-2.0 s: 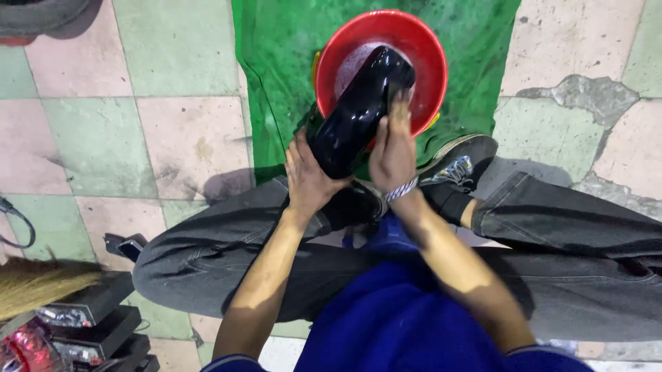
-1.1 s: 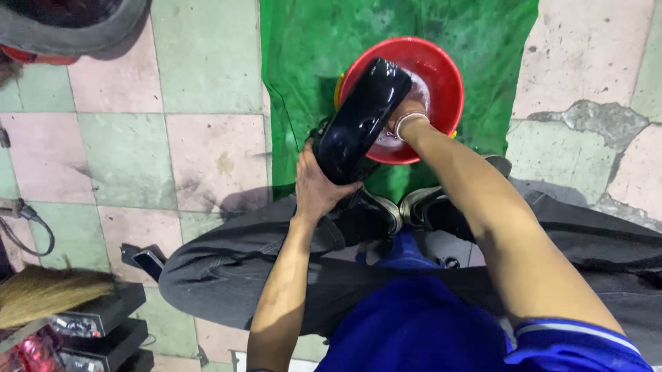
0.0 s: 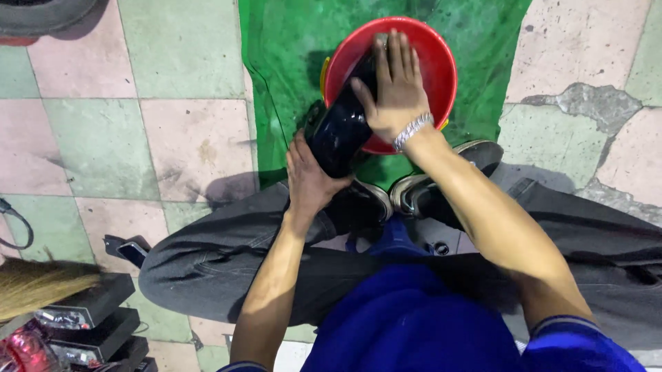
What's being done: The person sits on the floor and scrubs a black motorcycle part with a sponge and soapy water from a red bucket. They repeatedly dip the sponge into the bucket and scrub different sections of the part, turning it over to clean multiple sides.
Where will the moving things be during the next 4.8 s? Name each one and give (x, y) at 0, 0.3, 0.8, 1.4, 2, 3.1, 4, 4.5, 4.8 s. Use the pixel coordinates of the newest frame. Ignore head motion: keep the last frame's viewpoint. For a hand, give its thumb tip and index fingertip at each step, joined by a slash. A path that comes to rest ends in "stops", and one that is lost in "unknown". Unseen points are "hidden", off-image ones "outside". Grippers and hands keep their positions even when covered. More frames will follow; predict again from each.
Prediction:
glossy black motorcycle part: (354, 112) (358, 120) (362, 116) (365, 123) (369, 125) (362, 123) (361, 113) stops
small dark scrubbing sponge: (385, 44) hidden hidden hidden hidden hidden (412, 78) (393, 113) (392, 108)
left hand: (351, 176)/(302, 130) (355, 181)/(304, 132) (352, 174)/(303, 131) (360, 180)/(306, 144) (368, 185)/(309, 144) (358, 183)/(307, 137) stops
right hand: (346, 102)/(376, 50) (336, 110)/(374, 57) (332, 117)/(372, 71) (338, 115)/(371, 71) (352, 119)/(379, 78) (364, 114)/(403, 75) (368, 99)/(411, 83) (369, 109)/(397, 94) (371, 104)/(399, 92)

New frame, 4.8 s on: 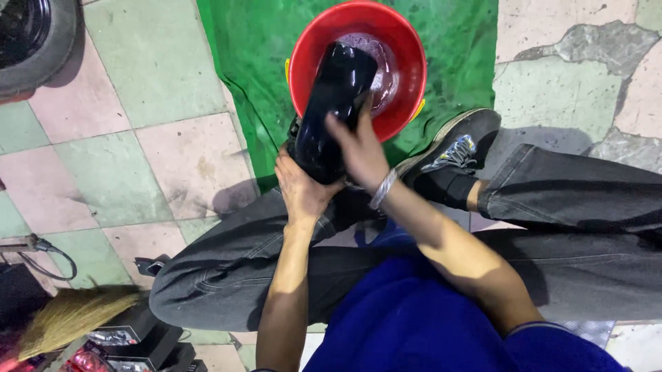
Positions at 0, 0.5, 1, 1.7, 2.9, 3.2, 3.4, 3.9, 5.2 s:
small dark scrubbing sponge: (363, 101) (373, 76) hidden hidden (342, 82) (342, 78) (342, 82) (340, 90) (355, 95)
right hand: (338, 103)/(370, 82) (329, 110)/(373, 75) (320, 129)/(372, 84) (326, 114)/(374, 70) (298, 121)/(338, 69) (296, 119)/(339, 68) (311, 90)/(352, 44) (301, 129)/(335, 77) (314, 128)/(368, 84)

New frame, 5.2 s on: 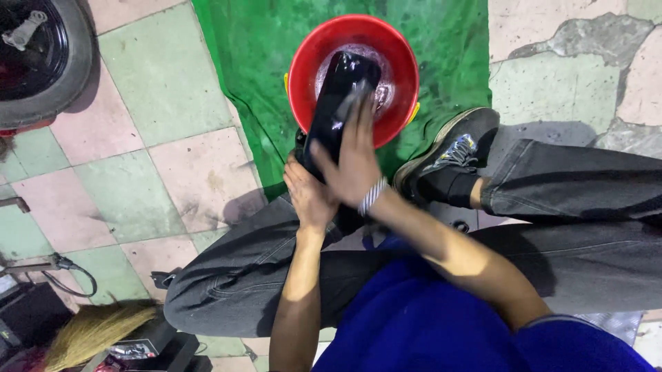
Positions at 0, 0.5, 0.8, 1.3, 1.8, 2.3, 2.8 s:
right hand: (316, 133)/(366, 87) (331, 106)/(368, 72) (331, 109)/(362, 78) (330, 125)/(364, 90) (331, 105)/(377, 65) (323, 147)/(360, 89) (317, 167)/(331, 108)

